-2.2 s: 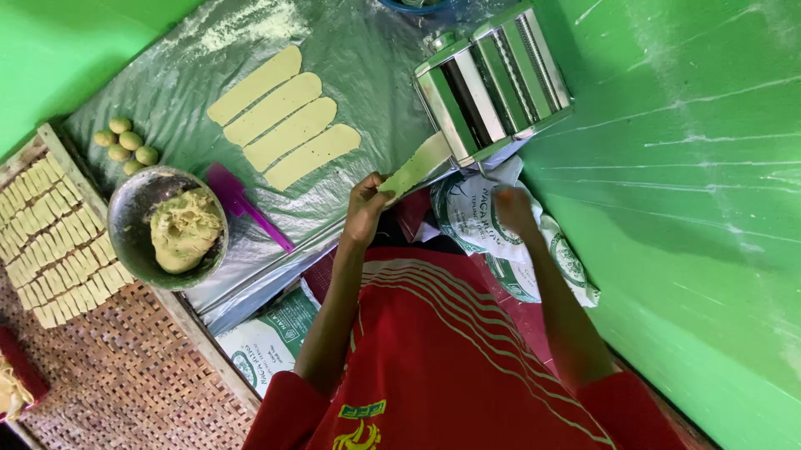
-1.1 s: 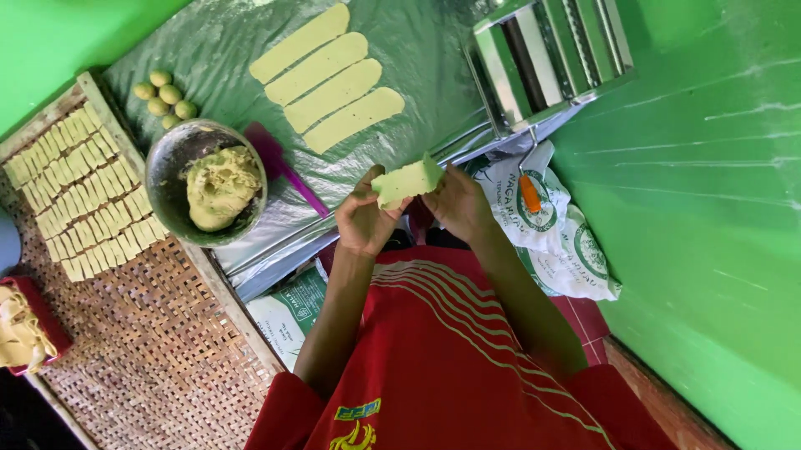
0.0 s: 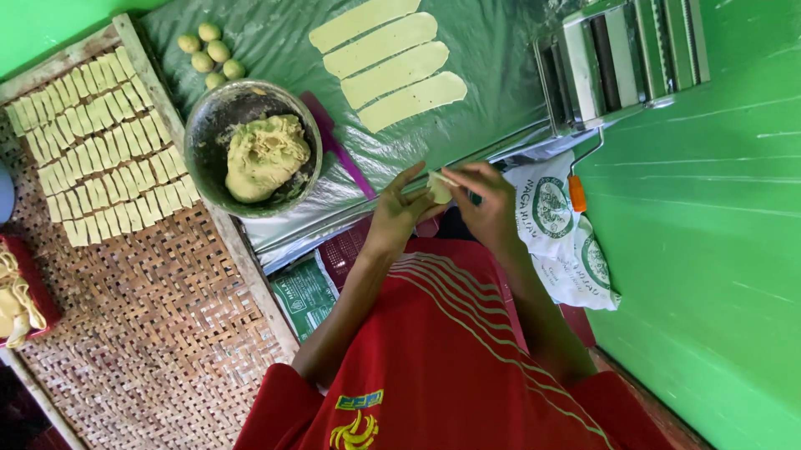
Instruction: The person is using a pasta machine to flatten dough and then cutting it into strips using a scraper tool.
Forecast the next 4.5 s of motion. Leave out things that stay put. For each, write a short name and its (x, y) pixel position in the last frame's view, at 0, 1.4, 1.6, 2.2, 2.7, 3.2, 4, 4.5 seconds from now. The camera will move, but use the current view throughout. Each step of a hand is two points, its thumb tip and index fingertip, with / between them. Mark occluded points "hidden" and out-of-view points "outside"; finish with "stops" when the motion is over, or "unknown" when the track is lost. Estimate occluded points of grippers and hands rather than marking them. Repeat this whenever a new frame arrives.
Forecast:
pale yellow dough strip: (439, 186) (428, 178) (428, 178) (443, 188) (452, 190) (450, 171) (446, 163) (444, 173)
left hand: (433, 195)/(425, 164) (426, 185)/(415, 168) (420, 184)/(412, 166) (421, 196)/(425, 173) (424, 192)/(426, 179) (407, 175)/(405, 164) (429, 186)/(419, 150) (420, 184)/(420, 164)
right hand: (448, 183)/(444, 170) (431, 209)/(425, 198) (466, 202)/(456, 214) (463, 178)/(463, 169) (476, 189)/(488, 175) (476, 172)/(487, 157) (434, 181)/(438, 167) (476, 182)/(475, 181)

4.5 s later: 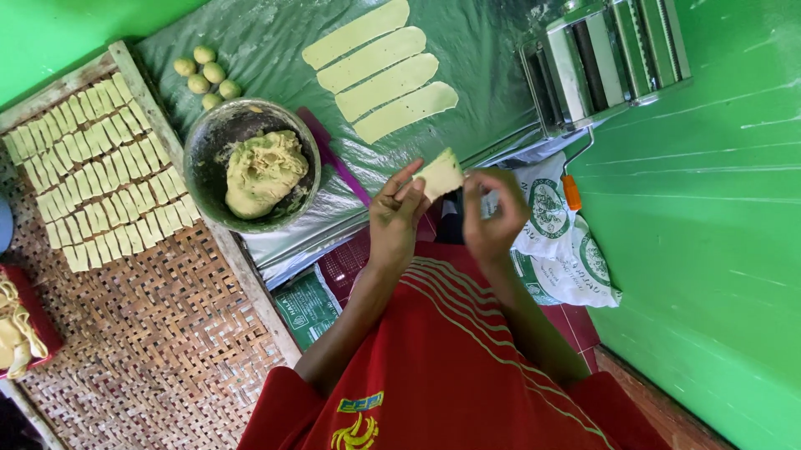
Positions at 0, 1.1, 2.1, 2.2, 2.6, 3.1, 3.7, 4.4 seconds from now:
pale yellow dough strip: (439, 175) (444, 185) (444, 187) (443, 195) (446, 205) stops
left hand: (417, 186)/(415, 168) (433, 188)/(426, 177) (442, 201)/(430, 164) (446, 211)/(434, 162) (441, 229)/(438, 186) (436, 222)/(435, 184) (436, 225)/(433, 185) (436, 207)/(439, 190)
right hand: (471, 182)/(470, 180) (453, 186)/(458, 164) (438, 209)/(448, 169) (437, 215)/(446, 176) (447, 225)/(446, 190) (451, 225)/(449, 190) (454, 227)/(456, 189) (454, 211)/(447, 193)

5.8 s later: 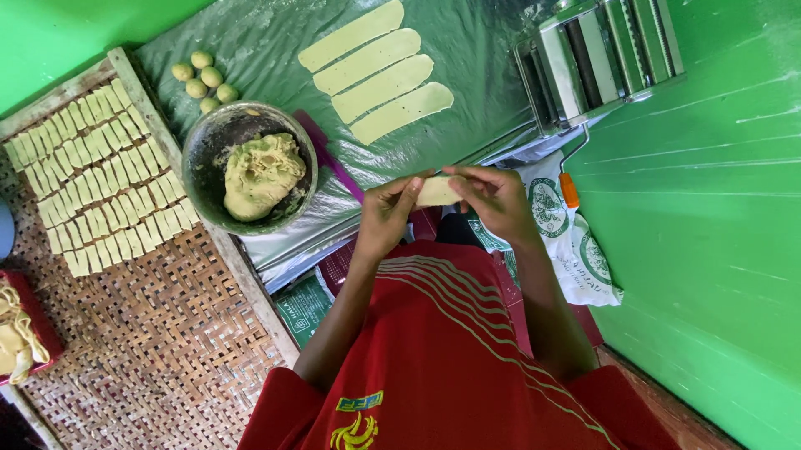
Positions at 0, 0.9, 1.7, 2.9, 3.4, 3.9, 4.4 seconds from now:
pale yellow dough strip: (438, 191) (465, 180) (606, 145) (625, 115) (633, 113) (645, 69) (637, 63)
left hand: (422, 181)/(432, 173) (468, 199)/(459, 159) (607, 163)/(598, 130) (627, 107)/(618, 93) (639, 131)/(634, 97) (619, 91)/(625, 59) (617, 61)/(618, 58)
right hand: (454, 187)/(449, 172) (468, 200)/(468, 159) (612, 167)/(621, 138) (638, 115)/(632, 111) (648, 116)/(649, 110) (665, 60)/(673, 58) (659, 53)/(661, 50)

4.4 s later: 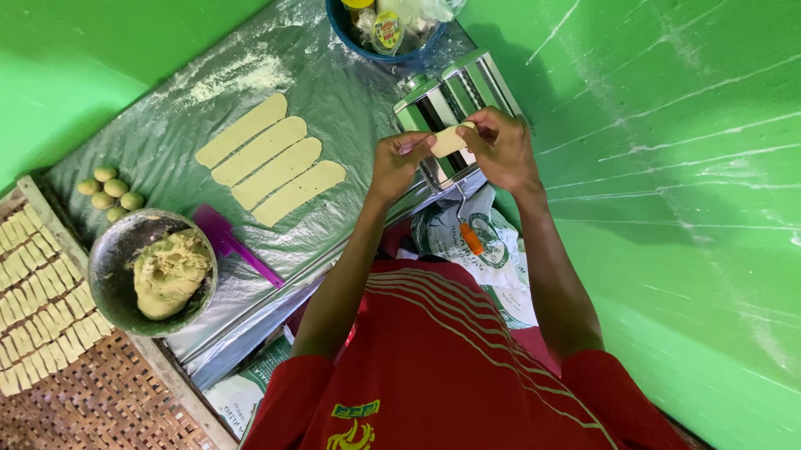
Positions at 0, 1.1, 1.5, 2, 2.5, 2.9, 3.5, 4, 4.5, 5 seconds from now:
pale yellow dough strip: (451, 140) (448, 136) (444, 142) (444, 146) (440, 144) (445, 145) (441, 142) (441, 142) (427, 152) (419, 155)
pasta machine crank with orange handle: (471, 239) (471, 239) (471, 239) (447, 256) (469, 271) (533, 224) (466, 237) (457, 267) (539, 225) (487, 224)
left hand: (438, 139)/(440, 135) (456, 152)/(449, 124) (452, 157)/(448, 131) (456, 158)/(448, 135) (449, 159)/(446, 132) (455, 159)/(450, 131) (427, 142)/(414, 130) (414, 169)/(416, 160) (420, 163)/(417, 154) (414, 159)/(409, 158)
right hand: (465, 130)/(465, 127) (451, 147)/(461, 139) (487, 240)/(494, 236) (436, 248)/(440, 258) (449, 265)/(464, 286) (517, 217)/(528, 232) (454, 231)/(460, 246) (438, 263)/(452, 280) (516, 220)/(535, 236) (474, 217)/(479, 232)

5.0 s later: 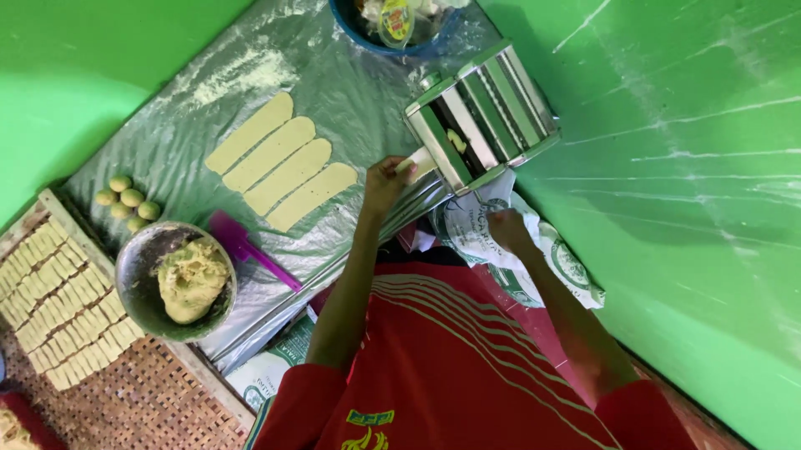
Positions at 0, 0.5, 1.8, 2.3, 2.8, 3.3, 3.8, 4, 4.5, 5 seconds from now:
pale yellow dough strip: (423, 161) (420, 156) (422, 167) (420, 166) (381, 183) (348, 199) (338, 192) (327, 201) (328, 203) (338, 194)
pasta machine crank with orange handle: (501, 224) (469, 255) (487, 229) (512, 215) (470, 235) stops
left hand: (418, 165)/(413, 163) (410, 162)/(406, 162) (397, 187)/(392, 186) (386, 187)/(382, 190) (341, 201)/(343, 202) (326, 223)/(316, 215) (296, 213)/(301, 211) (282, 221)/(287, 220) (285, 226)/(292, 224) (299, 220)/(302, 216)
right hand: (486, 218)/(492, 233) (453, 252)/(462, 270) (469, 225)/(481, 239) (487, 211)/(503, 206) (408, 195)/(411, 184) (383, 177)/(391, 170) (375, 167)/(383, 164) (365, 172)/(372, 165) (364, 173)/(371, 168) (374, 161)/(377, 157)

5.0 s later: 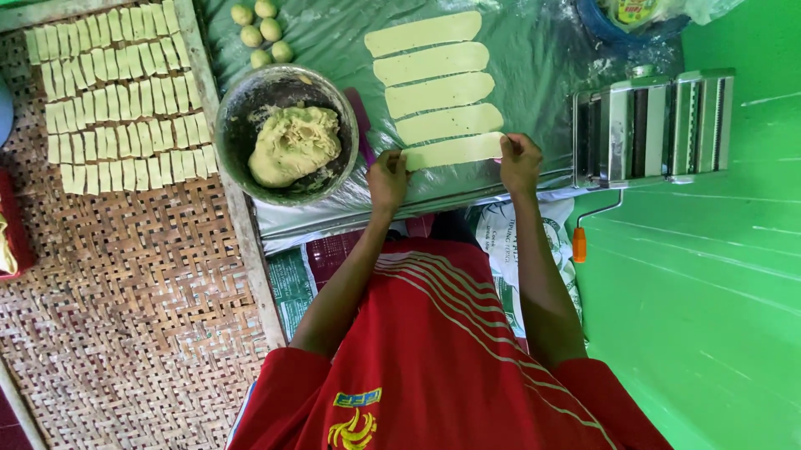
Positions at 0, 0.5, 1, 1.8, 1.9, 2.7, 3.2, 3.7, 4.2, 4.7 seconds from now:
left hand: (406, 156)/(407, 154) (404, 160)/(402, 150) (418, 156)/(412, 154) (421, 172)/(420, 157) (421, 171)/(421, 156) (414, 176)/(419, 153) (448, 198)/(430, 156) stops
right hand: (502, 138)/(504, 135) (501, 144)/(508, 136) (413, 198)/(416, 173) (424, 174)/(426, 148) (422, 177)/(426, 147) (433, 173)/(440, 144) (455, 171)/(484, 143) (474, 160)/(497, 133) (470, 164)/(497, 136) (471, 166)/(499, 136)

